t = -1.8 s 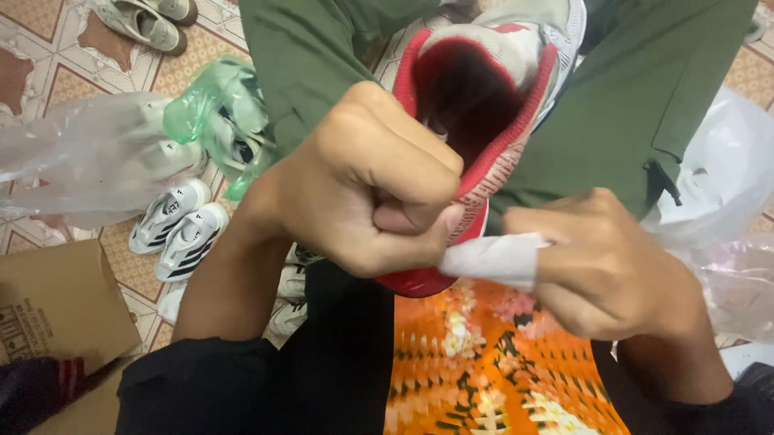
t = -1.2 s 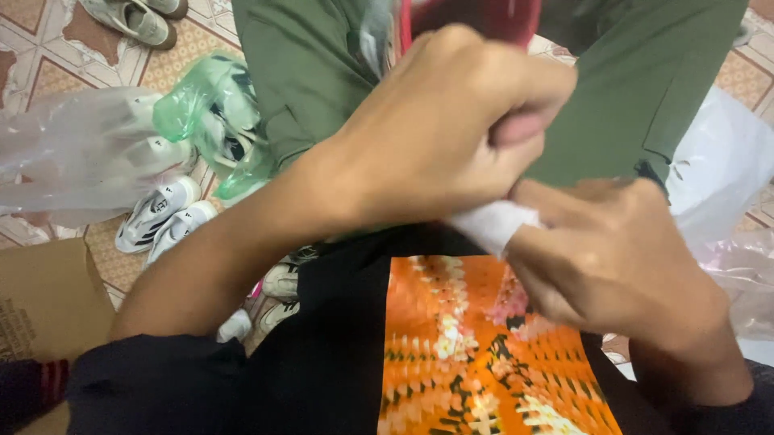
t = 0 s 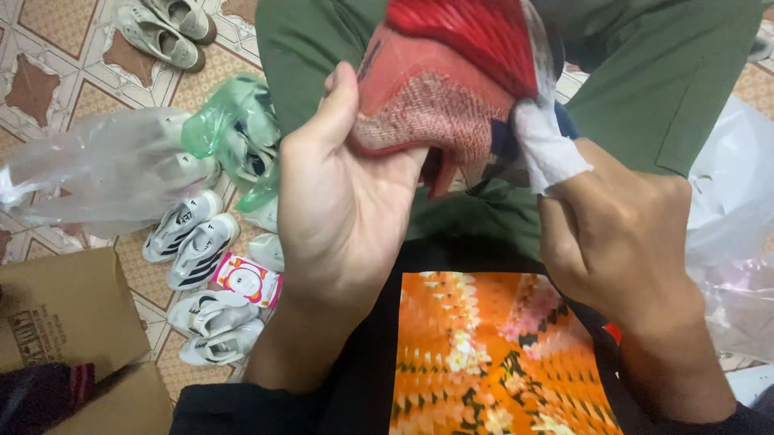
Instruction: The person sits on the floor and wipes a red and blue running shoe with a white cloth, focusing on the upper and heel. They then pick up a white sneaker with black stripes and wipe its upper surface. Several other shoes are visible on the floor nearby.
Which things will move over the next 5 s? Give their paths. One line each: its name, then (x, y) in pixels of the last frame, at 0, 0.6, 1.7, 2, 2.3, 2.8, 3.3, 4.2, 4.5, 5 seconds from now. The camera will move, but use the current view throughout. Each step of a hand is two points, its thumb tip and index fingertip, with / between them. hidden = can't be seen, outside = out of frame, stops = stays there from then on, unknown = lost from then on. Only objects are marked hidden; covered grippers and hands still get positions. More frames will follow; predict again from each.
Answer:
red and blue running shoe: (466, 79) (461, 74) (406, 93) (419, 102) (415, 102) (401, 103) (408, 96) (425, 92) (408, 76) (385, 74)
white cloth wipe: (547, 145) (537, 146) (546, 169) (528, 176) (503, 168) (502, 166) (501, 150) (508, 145) (506, 140) (497, 157)
left hand: (348, 66)/(375, 53) (337, 98)/(350, 94) (279, 105)/(302, 53) (301, 106)/(326, 63) (307, 113)/(338, 82) (294, 114)/(316, 83) (305, 106)/(338, 73) (323, 98)/(340, 84) (304, 82)/(325, 48) (280, 90)/(287, 72)
right hand: (569, 179)/(521, 114) (557, 181)/(515, 99) (575, 203)/(519, 139) (555, 202)/(504, 136) (520, 199)/(476, 133) (526, 193)/(477, 135) (518, 185)/(480, 125) (523, 177)/(540, 200) (515, 176)/(535, 194) (508, 184)/(525, 201)

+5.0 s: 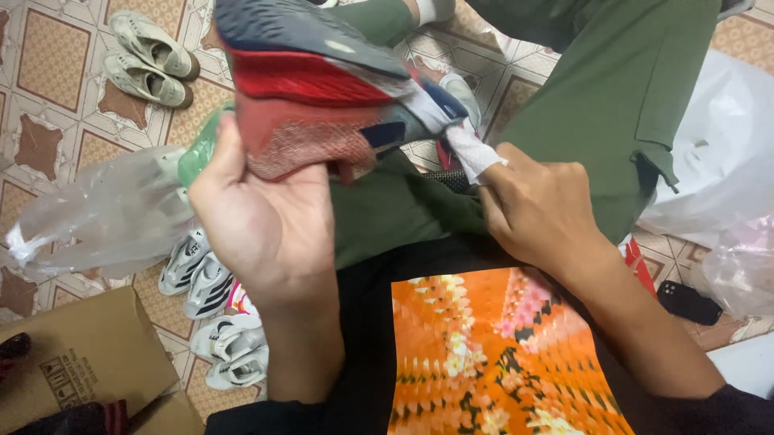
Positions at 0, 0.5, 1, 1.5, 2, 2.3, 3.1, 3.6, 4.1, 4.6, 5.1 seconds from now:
red and blue running shoe: (336, 91) (308, 80) (340, 80) (308, 74) (334, 74) (385, 66) (425, 98) (410, 116) (415, 133) (408, 134) (410, 139)
white cloth wipe: (472, 152) (488, 134) (468, 108) (469, 69) (461, 73) (494, 85) (600, 30) (479, 156) (455, 214) (476, 200) (551, 120)
left hand: (236, 122)/(237, 104) (217, 114)/(203, 66) (257, 94)/(262, 81) (242, 128)/(229, 90) (273, 114)/(274, 80) (294, 78)/(318, 60) (371, 141)/(328, 190) (320, 155)/(296, 202) (316, 178)/(287, 228) (345, 180)/(302, 227) (332, 185)/(295, 236)
right hand: (487, 177)/(505, 192) (502, 162)/(479, 123) (481, 135)/(481, 159) (478, 102)/(484, 115) (458, 87)/(462, 99) (486, 70)/(478, 55) (597, 83)/outside (487, 180)/(482, 176) (468, 228)/(425, 191) (494, 208)/(444, 179) (567, 148)/(522, 89)

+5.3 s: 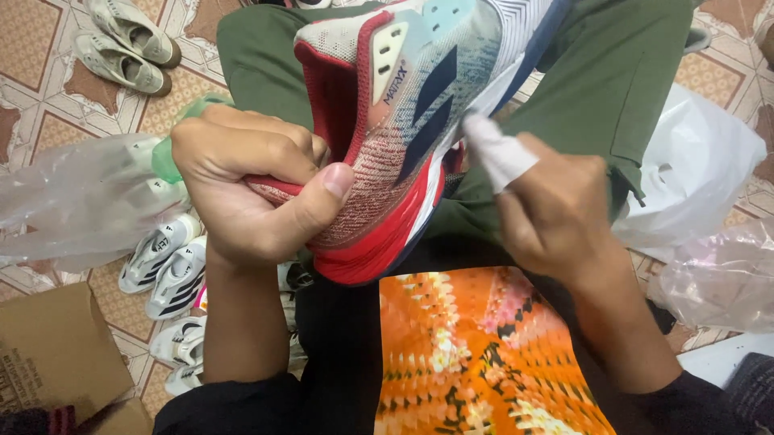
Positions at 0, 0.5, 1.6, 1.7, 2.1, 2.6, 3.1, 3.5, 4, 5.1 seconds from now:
red and blue running shoe: (429, 121) (427, 120) (430, 134) (430, 134) (432, 143) (411, 133) (398, 120) (399, 120) (403, 120) (383, 128)
white cloth wipe: (498, 151) (522, 135) (589, 180) (595, 184) (545, 182) (490, 208) (507, 236) (526, 200) (564, 127) (445, 163)
left hand: (353, 160)/(308, 212) (358, 156)/(313, 205) (343, 178)/(300, 220) (343, 176)/(299, 219) (339, 194)/(297, 235) (315, 194)/(280, 234) (299, 166)/(274, 209) (304, 170)/(274, 210) (318, 170)/(284, 218) (338, 142)/(295, 213)
right hand: (510, 175)/(479, 153) (529, 156)/(496, 110) (612, 181)/(586, 192) (619, 180)/(595, 166) (572, 183)/(541, 180) (502, 223)/(485, 231) (548, 271)/(478, 255) (537, 217)/(533, 228) (539, 131)/(542, 104) (475, 175)/(433, 134)

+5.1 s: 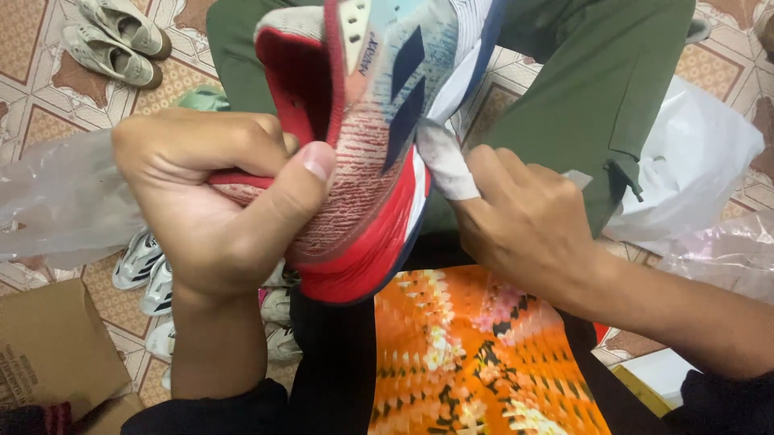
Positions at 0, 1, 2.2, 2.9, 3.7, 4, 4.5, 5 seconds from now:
red and blue running shoe: (381, 127) (395, 67) (398, 103) (381, 106) stops
white cloth wipe: (445, 161) (504, 145) (554, 7) outside outside outside (484, 19) (463, 41)
left hand: (333, 143)/(289, 218) outside/(344, 69) (437, 131)/(414, 135) (440, 59)/(438, 66) (485, 48)/(481, 50) (475, 61)/(460, 73) (450, 45)/(449, 50) outside/(423, 17)
right hand: (476, 173)/(433, 131) (506, 170)/(484, 101) outside outside (593, 2)/outside (612, 4)/(542, 49) (585, 7)/outside (510, 42)/(495, 25)

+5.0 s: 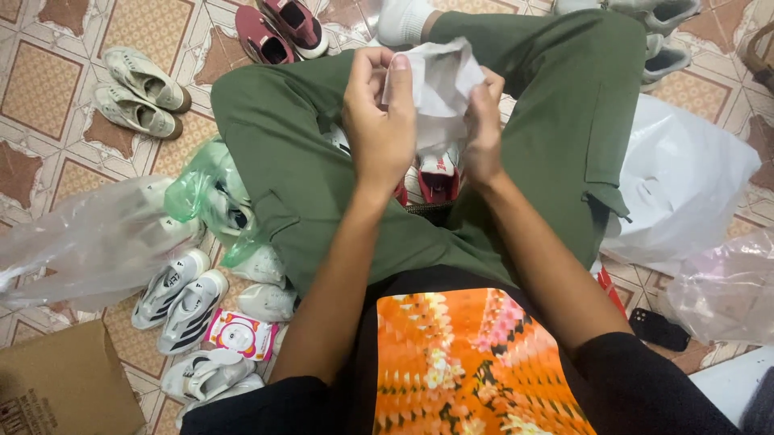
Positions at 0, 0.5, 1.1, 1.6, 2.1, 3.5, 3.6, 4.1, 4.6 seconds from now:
white cloth wipe: (438, 91) (435, 112) (394, 150) (404, 157) (433, 133) (432, 144) (435, 155) (425, 169) (410, 140)
left hand: (399, 60)/(399, 75) (386, 81)/(387, 93) (334, 58)/(342, 78) (386, 93)/(369, 99) (400, 149)/(403, 126) (447, 108)/(431, 133) (442, 109)/(433, 124) (426, 115)/(421, 99) (400, 105)/(400, 105)
right hand: (481, 88)/(469, 73) (509, 66)/(498, 108) (445, 144)/(428, 132) (459, 148)/(439, 137) (477, 98)/(474, 111) (475, 151)/(469, 170) (471, 144)/(485, 169) (433, 161)/(432, 162) (427, 130)/(420, 131)

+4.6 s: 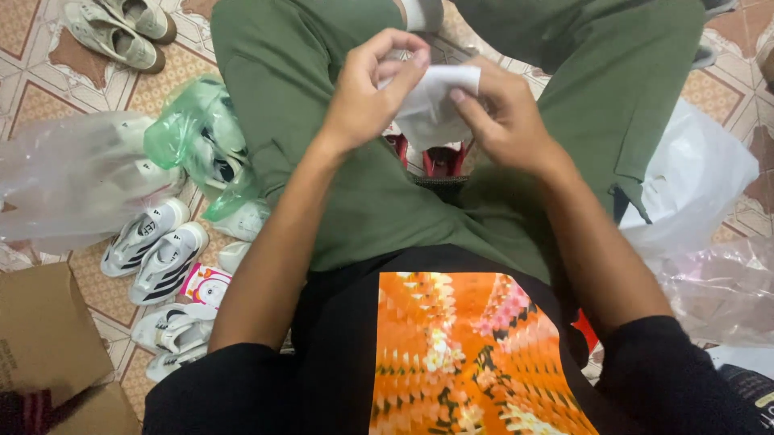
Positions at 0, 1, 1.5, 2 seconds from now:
white cloth wipe: (433, 101) (452, 66) (451, 61) (451, 50)
left hand: (428, 58)/(426, 59) (442, 47)/(446, 30) (421, 15)/(426, 20) (410, 21)/(411, 10)
right hand: (453, 91)/(444, 92) (464, 33)/(454, 40) (474, 42)/(463, 66) (468, 48)/(465, 41)

